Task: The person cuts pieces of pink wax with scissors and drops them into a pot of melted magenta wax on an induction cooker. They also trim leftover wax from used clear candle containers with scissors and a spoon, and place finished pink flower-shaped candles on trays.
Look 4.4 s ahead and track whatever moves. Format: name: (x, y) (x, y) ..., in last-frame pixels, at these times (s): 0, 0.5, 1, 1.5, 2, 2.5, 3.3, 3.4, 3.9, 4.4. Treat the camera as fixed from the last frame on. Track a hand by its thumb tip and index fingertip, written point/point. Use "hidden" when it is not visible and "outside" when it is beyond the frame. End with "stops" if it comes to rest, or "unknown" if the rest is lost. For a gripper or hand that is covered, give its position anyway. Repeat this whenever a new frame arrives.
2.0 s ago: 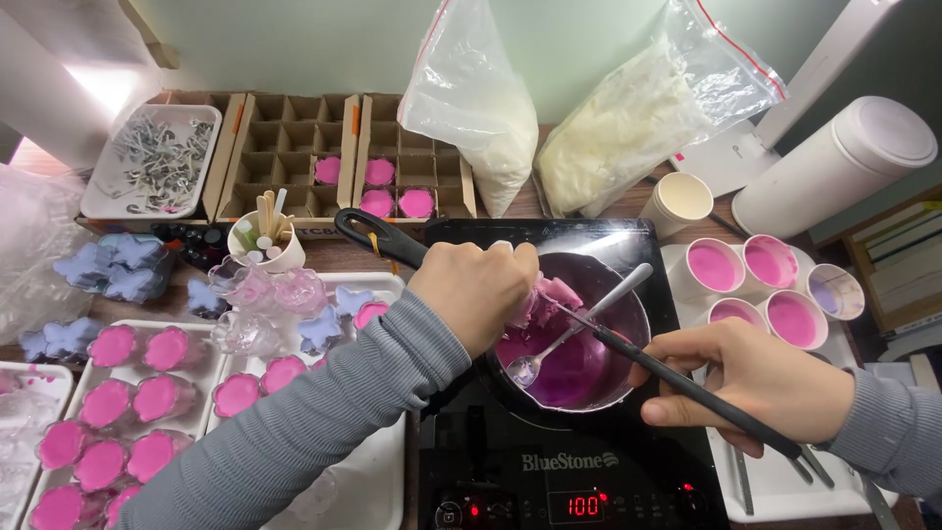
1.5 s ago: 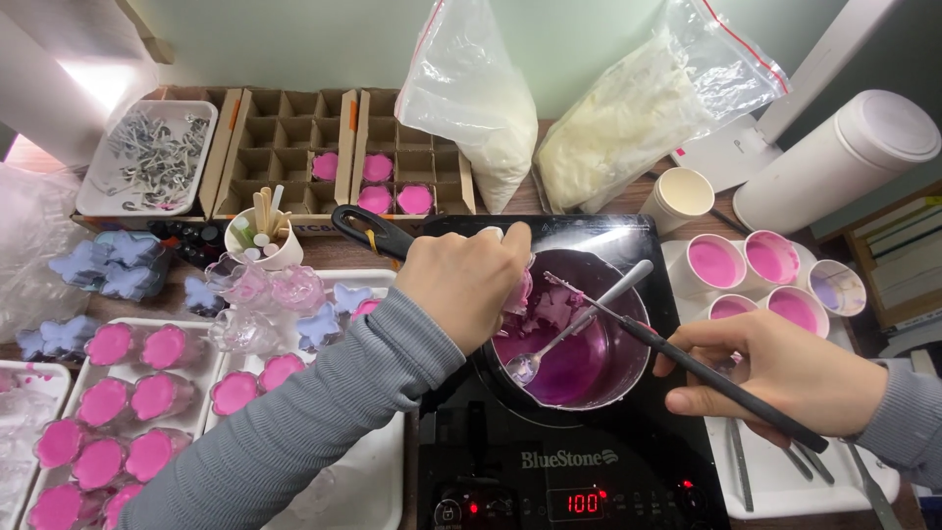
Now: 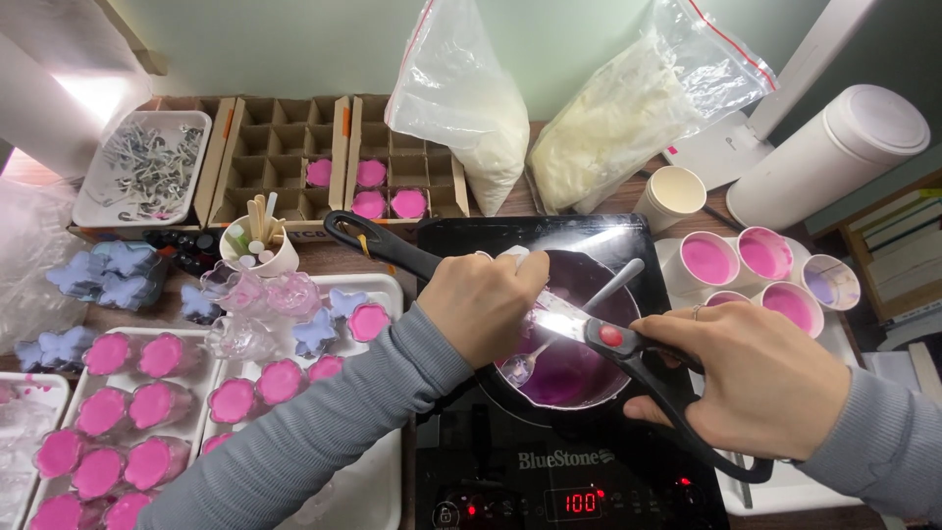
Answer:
black-handled scissors with red pivot: (630, 350) (620, 350) (625, 356) (624, 346) (630, 356) (638, 355) (637, 340) (637, 330) (666, 355) (657, 362)
clear flower-shaped candle cup: (530, 306) (526, 306) (534, 314) (538, 300) (528, 303) (512, 283) (498, 281) (497, 284) (503, 290) (512, 296)
chunk of pink wax: hidden hidden hidden (545, 292) (535, 303) (516, 291) (499, 290) (500, 293) (511, 297) (516, 303)
left hand: (518, 293)/(519, 279) (517, 281)/(513, 275) (515, 303)/(515, 291) (525, 298)/(521, 272) (514, 274)/(507, 269) (493, 265)/(501, 245) (502, 312)/(490, 237) (506, 312)/(492, 243) (515, 293)/(510, 249) (521, 297)/(521, 261)
right hand: (624, 413)/(629, 335) (610, 421)/(625, 343) (629, 418)/(636, 358) (634, 404)/(651, 360) (618, 415)/(629, 362) (646, 420)/(659, 402) (645, 378)/(677, 399) (649, 357)/(659, 386) (655, 434)/(669, 371) (685, 410)/(694, 350)

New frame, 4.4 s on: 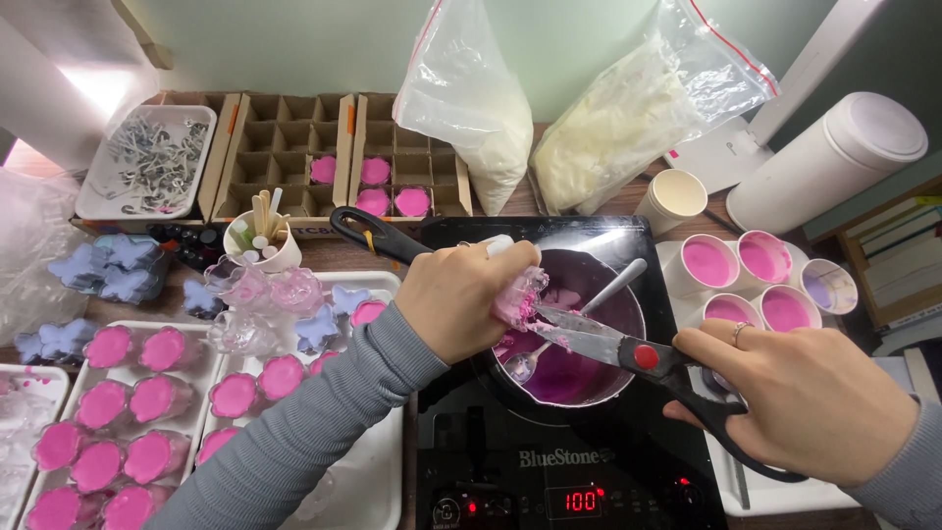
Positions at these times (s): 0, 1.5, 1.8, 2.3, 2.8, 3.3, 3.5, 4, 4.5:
black-handled scissors with red pivot: (659, 364) (636, 353) (657, 357) (650, 365) (644, 349) (646, 347) (644, 351) (652, 351) (652, 362)
clear flower-shaped candle cup: (518, 296) (532, 293) (517, 280) (509, 283) (510, 282) (510, 280) (512, 281) (499, 289) (522, 275)
chunk of pink wax: (521, 303) (535, 306) (554, 288) (552, 301) (554, 289) (583, 339) stops
left hand: (527, 297)/(527, 262) (520, 278)/(512, 267) (494, 261)/(505, 246) (484, 285)/(496, 236) (493, 286)/(495, 237) (498, 287)/(492, 236) (491, 289)/(496, 243) (505, 300)/(500, 245) (533, 281)/(551, 256)
right hand: (687, 411)/(696, 352) (631, 421)/(638, 351) (651, 425)/(667, 392) (648, 421)/(669, 407) (645, 391)/(680, 405) (643, 384)/(679, 397) (645, 400)/(674, 397) (655, 412)/(694, 400) (645, 431)/(676, 396)

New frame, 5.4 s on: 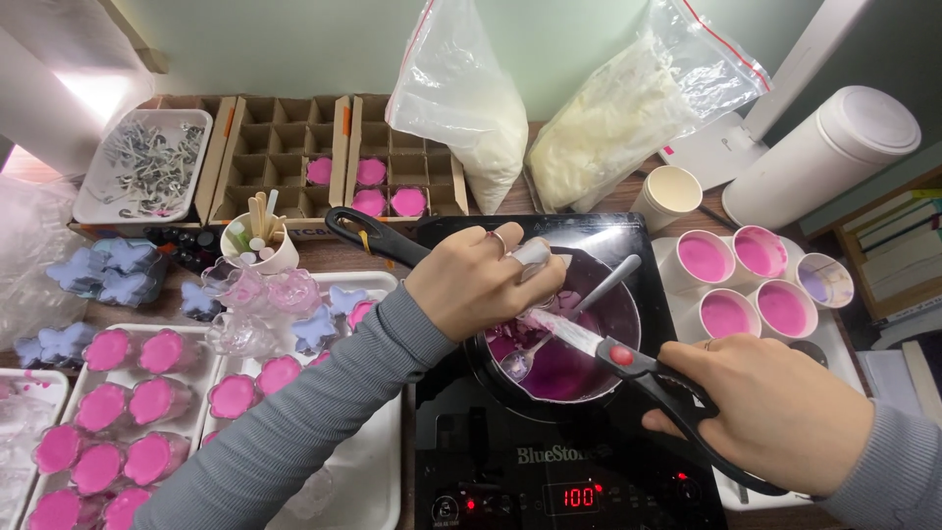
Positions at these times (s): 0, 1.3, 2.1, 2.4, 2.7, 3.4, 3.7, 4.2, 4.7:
black-handled scissors with red pivot: (637, 365) (649, 370) (615, 379) (605, 384) (610, 378) (608, 379) (611, 375) (607, 374) (628, 380)
clear flower-shaped candle cup: (530, 265) (491, 268) (510, 266) (515, 280) (510, 279) (512, 269) (506, 267) (509, 265) (486, 256)
left hand: (528, 277)/(551, 258) (531, 297)/(516, 237) (509, 266)/(515, 237) (527, 294)/(524, 252) (527, 298)/(525, 252) (527, 311)/(530, 235) (516, 310)/(522, 232) (517, 305)/(513, 226) (464, 228)/(497, 219)
right hand: (648, 425)/(681, 385) (634, 433)/(646, 383) (598, 450)/(614, 404) (578, 437)/(592, 401) (581, 422)/(589, 397) (598, 440)/(609, 415) (597, 425)/(609, 406) (589, 423)/(597, 400) (620, 441)/(636, 414)

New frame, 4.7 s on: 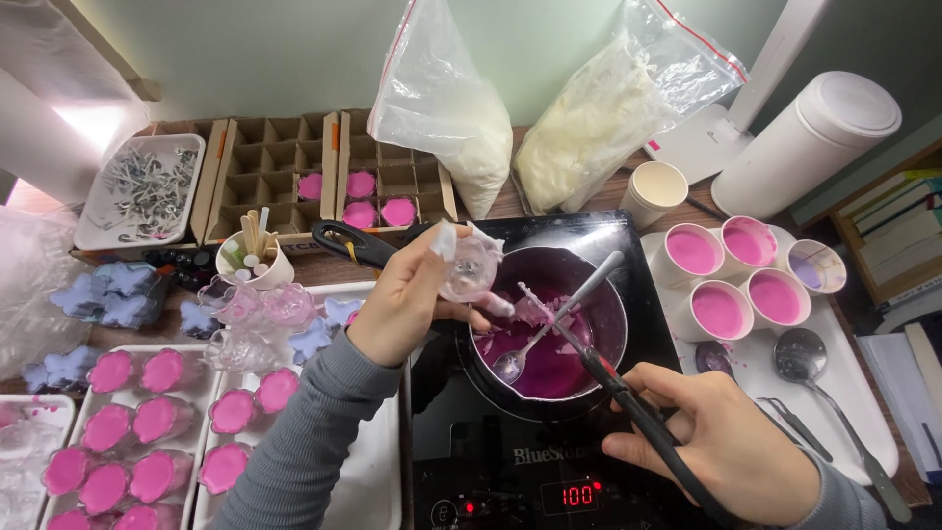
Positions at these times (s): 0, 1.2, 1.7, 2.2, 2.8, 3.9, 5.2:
black-handled scissors with red pivot: (615, 384) (597, 375) (591, 378) (614, 385) (615, 399) (626, 380) (480, 374)
clear flower-shaped candle cup: (467, 268) (463, 356) (493, 316) (506, 320) (489, 313) (494, 380) (460, 372)
left hand: (441, 242)/(477, 231) (502, 378)/(485, 336) (550, 357)/(508, 287) (529, 356)/(496, 281) (505, 347)/(479, 275) (519, 431)/(491, 337) (477, 403)/(491, 344)
right hand: (609, 446)/(625, 418) (631, 391)/(596, 423) (619, 392)/(585, 429) (627, 434)/(605, 437) (605, 455)/(627, 454) (614, 446)/(601, 387) (602, 432)/(584, 387)

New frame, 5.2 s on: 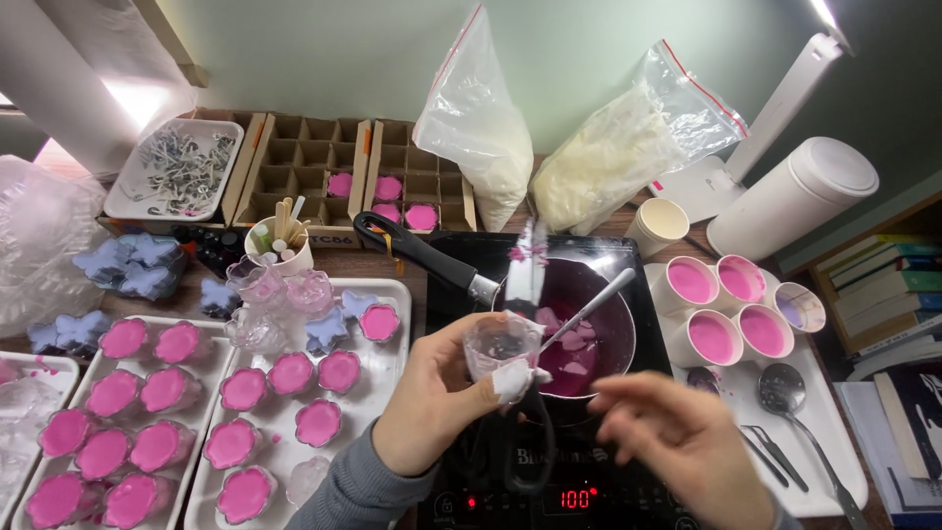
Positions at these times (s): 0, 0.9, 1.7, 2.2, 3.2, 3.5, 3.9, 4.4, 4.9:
black-handled scissors with red pivot: (518, 353) (491, 350) (510, 365) (528, 365) (525, 371) stops
clear flower-shaped candle cup: (500, 350) (477, 397) (492, 409) (513, 401) (507, 408) (506, 404) (507, 407) (507, 410) (511, 416)
long metal spoon: (571, 322) (578, 337) (672, 334) (621, 390) (641, 365) (635, 398) (635, 398) (632, 382) (631, 378)
left hand: (518, 376)/(528, 331) (495, 432)/(501, 383) (511, 440)/(513, 401) (538, 427)/(540, 412) (529, 436)/(532, 424) (529, 433)/(531, 417) (527, 436)/(529, 415) (528, 442)/(529, 412) (534, 453)/(537, 423)
right hand: (614, 425)/(598, 386) (623, 318)/(618, 305) (739, 349)/(727, 340) (710, 426)/(693, 408) (727, 403)/(713, 388) (749, 440)/(727, 420) (737, 438)/(725, 420) (712, 425)/(696, 410) (707, 415)/(693, 398)

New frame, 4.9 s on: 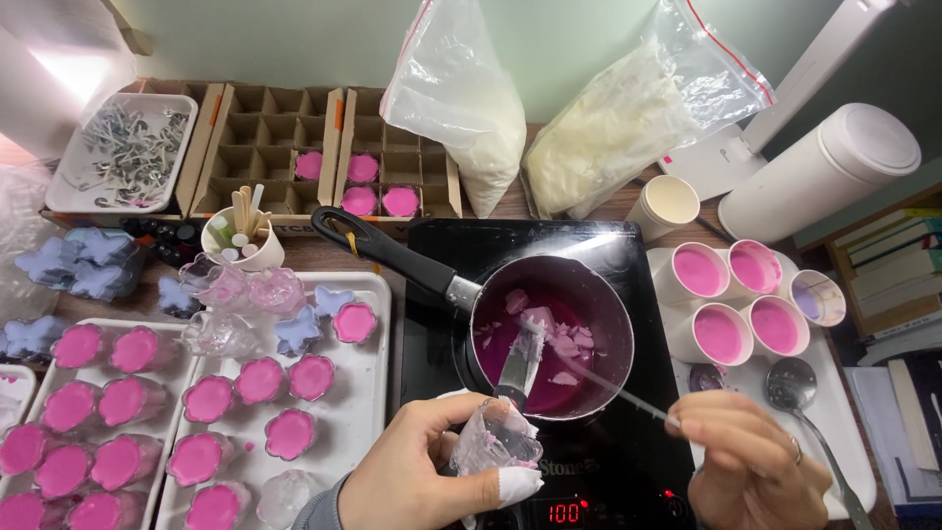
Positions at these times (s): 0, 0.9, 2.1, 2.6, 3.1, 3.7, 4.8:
black-handled scissors with red pivot: (511, 390) (510, 392) (508, 388) (509, 388) (513, 393) (519, 395) (530, 360)
clear flower-shaped candle cup: (496, 439) (494, 441) (489, 433) (489, 432) (497, 440) (502, 443) (516, 396)
long metal spoon: (633, 399) (658, 379) (646, 392) (653, 387) (652, 402) (625, 417) (572, 437)
left hand: (520, 487)/(526, 444) (515, 488)/(522, 445) (509, 475)/(519, 427) (507, 476)/(516, 426) (520, 485)/(526, 438) (523, 489)/(528, 442) (536, 422)/(544, 378)
right hand: (721, 442)/(704, 417) (741, 418)/(729, 395) (717, 438)/(715, 422) (739, 433)/(732, 411) (744, 456)/(737, 432) (725, 460)/(710, 434) (543, 485)/(543, 491)

